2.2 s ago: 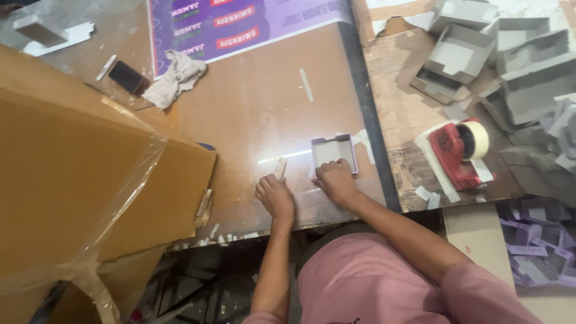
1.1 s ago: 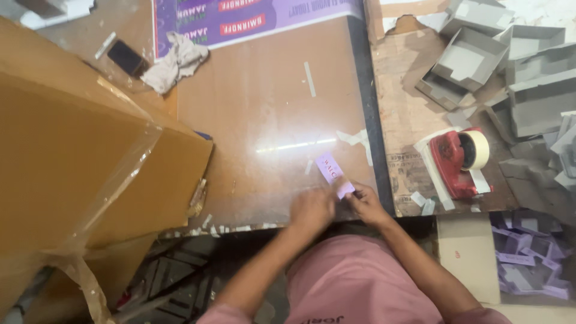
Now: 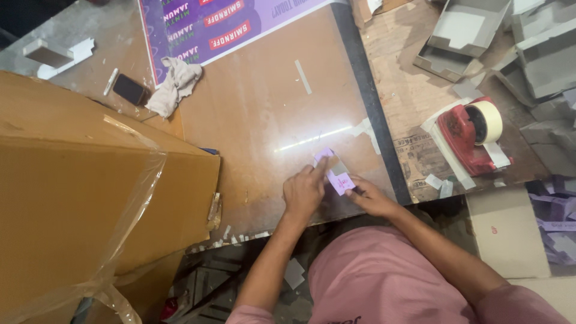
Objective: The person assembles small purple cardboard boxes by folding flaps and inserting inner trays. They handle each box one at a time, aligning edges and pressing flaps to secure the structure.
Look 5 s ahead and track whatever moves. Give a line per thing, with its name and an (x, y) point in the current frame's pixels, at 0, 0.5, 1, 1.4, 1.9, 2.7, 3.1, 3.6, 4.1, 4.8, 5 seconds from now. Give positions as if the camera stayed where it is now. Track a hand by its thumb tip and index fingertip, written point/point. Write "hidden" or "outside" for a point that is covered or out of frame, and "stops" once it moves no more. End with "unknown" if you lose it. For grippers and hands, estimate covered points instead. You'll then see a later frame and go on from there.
small purple cardboard box: (335, 173) (333, 171) (330, 166) (339, 170) (335, 154) (338, 157) (331, 157) (324, 164) (328, 162) stops
flat wooden creasing stick: (321, 171) (280, 150) (337, 187) (294, 151) (294, 129) (304, 164) (325, 169) (293, 181) (301, 164) stops
left hand: (321, 176)/(327, 159) (289, 151)/(291, 134) (329, 192)/(338, 171) (293, 146)/(292, 134) (317, 135)/(327, 128) (326, 152)/(333, 139) (336, 182)/(348, 171) (304, 181)/(305, 174) (315, 164)/(303, 156) stops
right hand: (346, 192)/(339, 182) (345, 189)/(339, 187) (340, 188)/(334, 189) (360, 168)/(348, 161) (338, 183)/(356, 135) (343, 184)/(357, 139) (343, 187)/(356, 143) (348, 197)/(339, 160) (343, 190)/(340, 156) (337, 192)/(339, 158) (338, 191)/(340, 153)

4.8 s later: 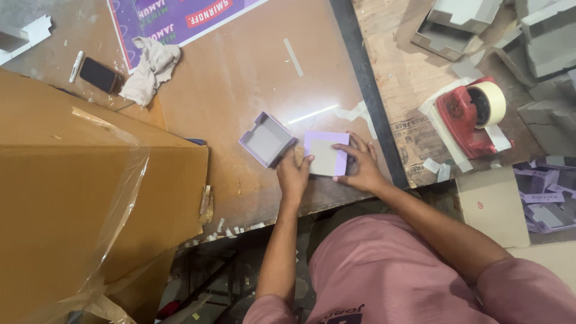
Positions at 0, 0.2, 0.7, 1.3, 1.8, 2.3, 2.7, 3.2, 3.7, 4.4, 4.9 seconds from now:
small purple cardboard box: (326, 153) (326, 154) (325, 156) (327, 159) (377, 171) outside hidden hidden hidden hidden hidden
small purple cardboard box: (267, 140) (267, 140) (267, 140) (267, 140) (267, 140) (260, 142) (331, 161) (326, 161) (326, 164) (320, 166) (322, 171)
flat wooden creasing stick: (297, 157) (298, 159) (297, 160) (296, 161) (282, 170) (279, 164) (330, 194) (297, 216) (322, 187) (324, 183) (317, 179)
left hand: (312, 156)/(297, 146) (312, 156)/(299, 149) (312, 157)/(300, 152) (313, 158)/(305, 154) (292, 162)/(278, 155) (284, 161)/(273, 158) (332, 188)/(330, 177) (289, 204)/(288, 196) (314, 194)/(316, 176) (318, 188)/(327, 171) (315, 188)/(313, 169)
right hand: (335, 183)/(335, 149) (336, 183)/(335, 144) (326, 175)/(343, 129) (330, 168)/(340, 129) (403, 185)/(381, 173) (537, 268)/(539, 260) (344, 196)/(343, 175) (315, 188)/(313, 180) (329, 193)/(325, 184) (338, 183)/(328, 177) (339, 194)/(331, 182)

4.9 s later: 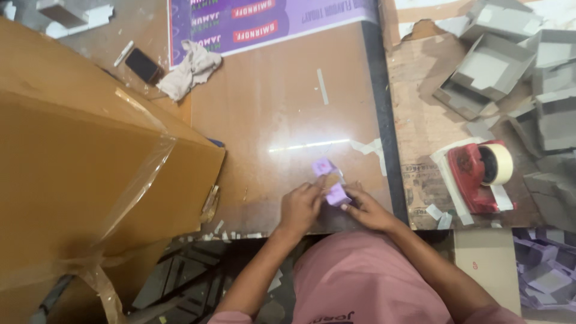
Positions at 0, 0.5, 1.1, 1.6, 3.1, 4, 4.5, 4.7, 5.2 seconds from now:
small purple cardboard box: (331, 182) (343, 183) (341, 177) (339, 170) (341, 174) (340, 168) (342, 173) (338, 172) (355, 185)
flat wooden creasing stick: (326, 186) (328, 167) (332, 183) (335, 181) (321, 166) (337, 176) (327, 157) (321, 176) (289, 165)
left hand: (322, 195)/(324, 176) (325, 180)/(330, 163) (326, 193)/(332, 176) (336, 184)/(343, 173) (321, 175)/(324, 157) (343, 184)/(346, 167) (328, 168)/(330, 151) (323, 176)/(325, 161) (354, 199)/(357, 174)
right hand: (343, 207)/(337, 195) (348, 199)/(340, 191) (348, 205)/(340, 190) (347, 195)/(341, 187) (348, 197)/(341, 186) (347, 193)/(341, 189) (346, 191)/(339, 182) (350, 187)/(343, 179) (364, 186)/(354, 179)

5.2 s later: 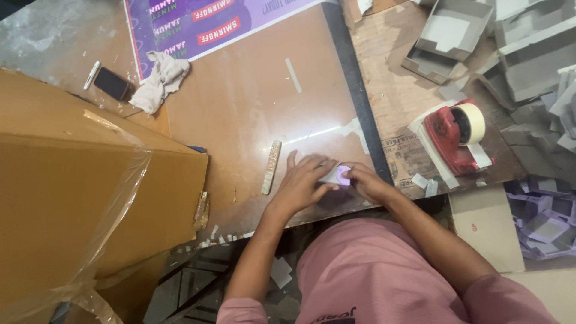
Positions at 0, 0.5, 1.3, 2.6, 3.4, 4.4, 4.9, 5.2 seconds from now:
small purple cardboard box: (334, 175) (336, 178) (332, 179) (322, 177) (320, 168) (325, 158) (342, 132) (339, 139)
flat wooden creasing stick: (271, 167) (271, 167) (271, 167) (271, 167) (293, 157) (303, 161) (306, 168) (302, 179)
left hand: (334, 188)/(332, 163) (339, 193)/(334, 170) (344, 188)/(332, 162) (322, 196)/(320, 164) (293, 163)/(295, 146) (300, 168)/(300, 146) (308, 171)/(304, 158) (303, 178)/(297, 165)
right hand: (345, 174)/(334, 169) (333, 180)/(337, 183) (339, 173)/(341, 165) (335, 186)/(332, 182) (333, 178)/(328, 174) (333, 186)/(326, 176) (333, 162)/(332, 151) (343, 166)/(343, 161)

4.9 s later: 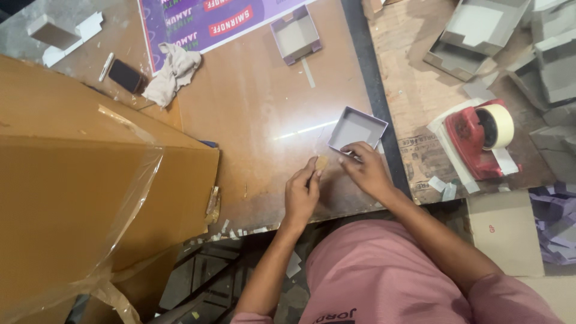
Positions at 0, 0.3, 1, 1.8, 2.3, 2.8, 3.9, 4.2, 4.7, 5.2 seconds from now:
small purple cardboard box: (357, 132) (354, 140) (331, 179) (324, 180) (322, 175) (329, 179) (331, 168) stops
flat wooden creasing stick: (318, 169) (313, 179) (311, 171) (315, 187) (316, 182) (280, 174) (298, 200) (302, 181) (341, 156) (319, 215)
left hand: (319, 173)/(316, 158) (314, 179)/(309, 165) (320, 171)/(309, 155) (314, 193)/(316, 175) (314, 186)/(317, 169) (279, 172)/(277, 162) (308, 204)/(318, 194) (302, 185)/(300, 174) (347, 166)/(352, 154) (329, 224)/(337, 211)
right hand: (346, 163)/(345, 152) (356, 168)/(356, 163) (339, 203)/(328, 178) (333, 201)/(325, 190) (331, 196)/(327, 187) (353, 162)/(343, 164) (348, 196)/(351, 146) (348, 196)/(354, 145) (345, 196)/(360, 146) (349, 194)/(358, 146)

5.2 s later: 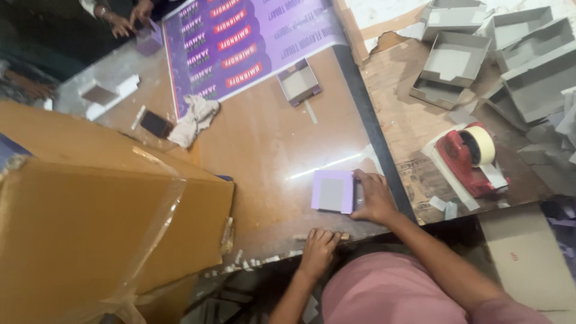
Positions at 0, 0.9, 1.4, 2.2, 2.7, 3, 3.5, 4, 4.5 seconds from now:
small purple cardboard box: (299, 82) (299, 82) (299, 82) (299, 82) (299, 82) (295, 95) (318, 189) (329, 183) (323, 182)
flat wooden creasing stick: (322, 237) (308, 229) (292, 218) (289, 223) (292, 223) (289, 217) (286, 217) (296, 193) (300, 207)
left hand: (332, 246)/(339, 232) (320, 222)/(319, 213) (300, 197)/(291, 195) (301, 203)/(292, 198) (303, 204)/(296, 199) (302, 200)/(294, 196) (294, 199)/(286, 192) (300, 194)/(295, 182) (301, 210)/(295, 198)
right hand: (349, 215)/(354, 169) (486, 250)/(490, 247) (355, 204)/(362, 202) (351, 204)/(357, 204) (295, 136)/(296, 126) (279, 115)/(285, 108) (319, 192)/(321, 192) (320, 214)/(324, 211) (323, 213)/(326, 206)

